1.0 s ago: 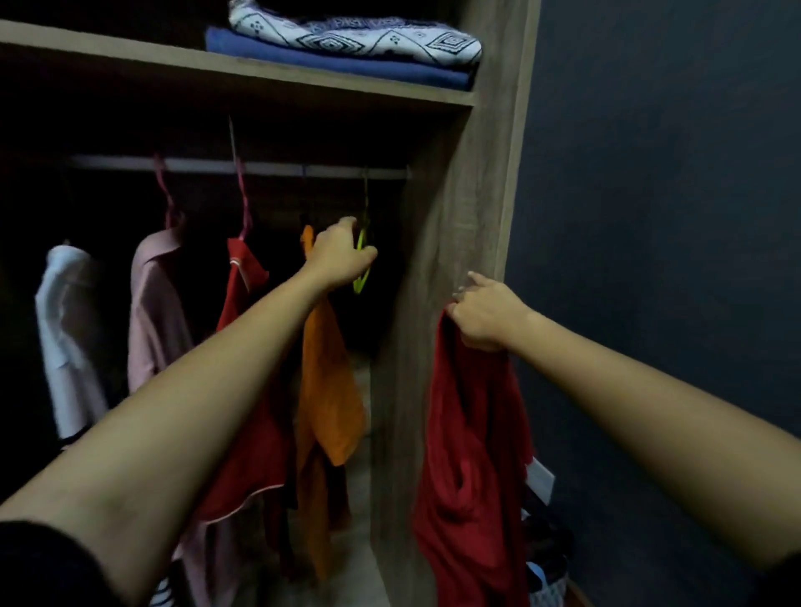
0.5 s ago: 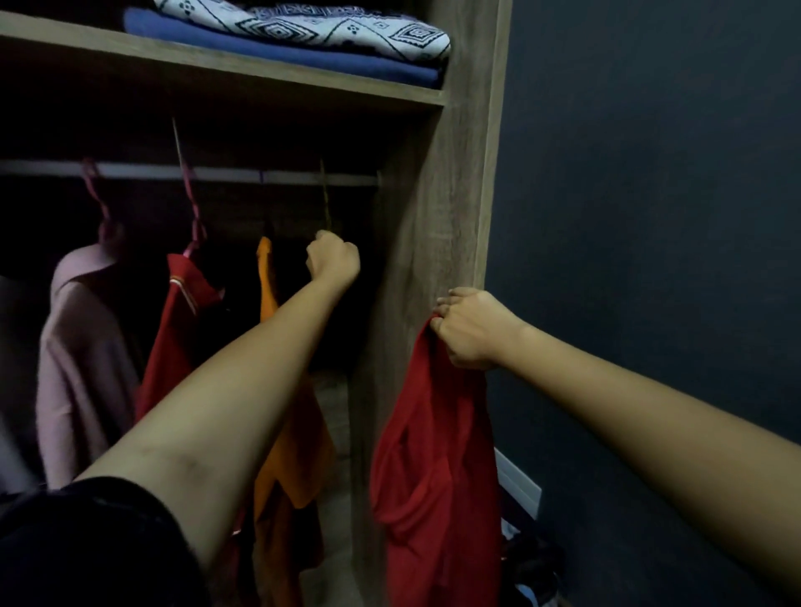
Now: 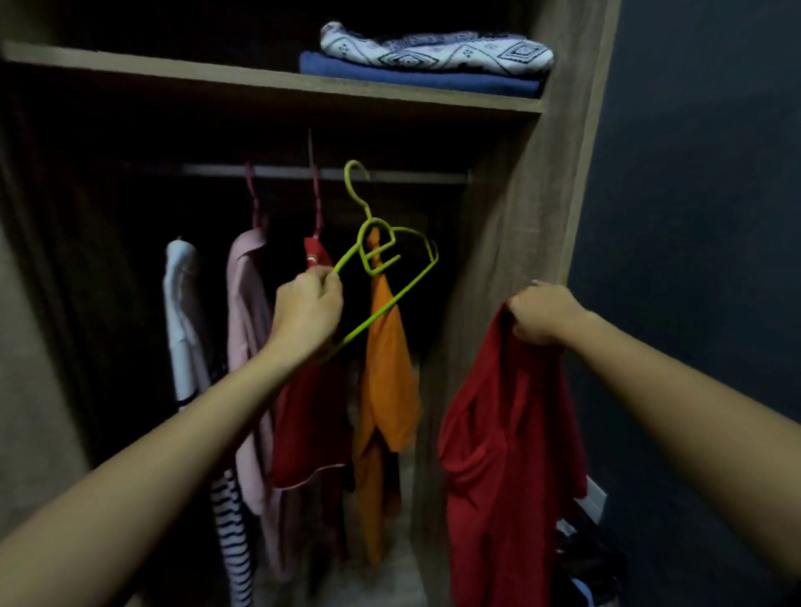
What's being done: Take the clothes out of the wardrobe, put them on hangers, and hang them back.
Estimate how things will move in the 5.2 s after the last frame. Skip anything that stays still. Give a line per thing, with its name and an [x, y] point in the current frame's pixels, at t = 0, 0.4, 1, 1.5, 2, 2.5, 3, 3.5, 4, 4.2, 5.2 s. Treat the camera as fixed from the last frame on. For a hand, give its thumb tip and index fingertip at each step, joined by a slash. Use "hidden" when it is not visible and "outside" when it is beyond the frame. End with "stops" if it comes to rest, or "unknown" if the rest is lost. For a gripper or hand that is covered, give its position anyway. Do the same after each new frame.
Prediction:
lime green plastic hanger: [379, 263] [297, 343] [346, 346] [409, 424] [406, 415] [347, 378] [386, 384] [458, 304] [439, 234] [435, 208] [430, 219]
red polo shirt with orange trim: [511, 457] [463, 498] outside outside outside outside outside [424, 500] [458, 370] [441, 347] [437, 365]
left hand: [330, 271]/[335, 266] [174, 381]/[195, 383] [280, 430]/[276, 387] [258, 558]/[298, 520] [289, 462]/[267, 395] [203, 380]/[213, 376] [292, 403]/[274, 415] [421, 326]/[407, 331] [383, 265]/[372, 253] [381, 266]/[384, 257] [377, 323]/[372, 317]
right hand: [515, 321]/[518, 312] [495, 327]/[481, 313] [379, 306]/[411, 308] [447, 399]/[464, 390] [442, 386]/[463, 399] [460, 368]/[446, 366] [425, 348]/[426, 344] [443, 314]/[440, 323] [436, 254]/[431, 244] [432, 229]/[428, 218] [445, 316]/[456, 294]

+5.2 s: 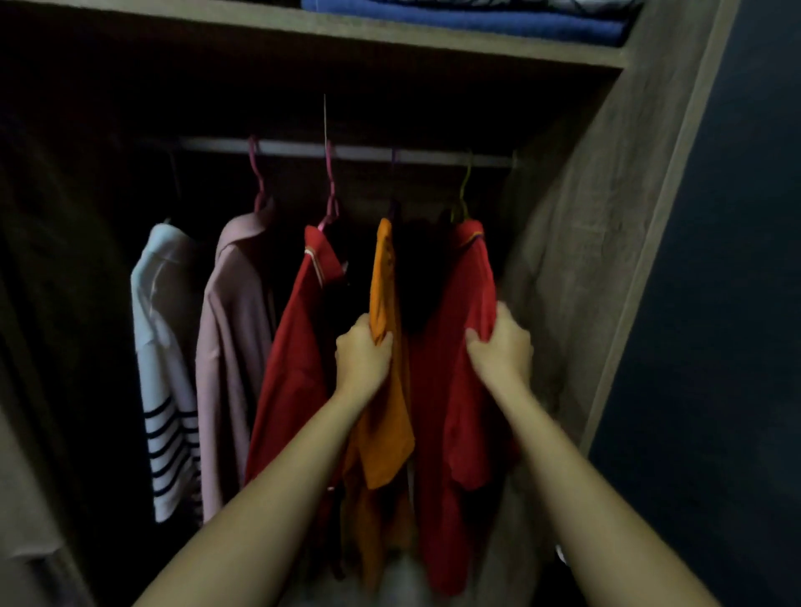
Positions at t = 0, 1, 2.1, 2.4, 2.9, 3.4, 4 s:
red polo shirt with orange trim: [457, 394] [317, 588] stops
orange shirt: [384, 400] [379, 411] [192, 501] [192, 501] [192, 501] [192, 501] hidden
red polo shirt with white trim: [298, 369] [327, 394] [326, 378] [326, 378] [326, 378] [326, 378] hidden
wooden sliding wardrobe door: [23, 526] [23, 526] outside outside outside outside [246, 440]
left hand: [388, 331]/[383, 324] [324, 405]/[316, 392] outside outside outside/[8, 440] [163, 484]/[211, 432] [430, 465]/[462, 423]
right hand: [472, 329]/[488, 302] [398, 370]/[418, 343] outside outside/[25, 598] outside/[35, 587] outside/[223, 572] [461, 588]/[442, 545]

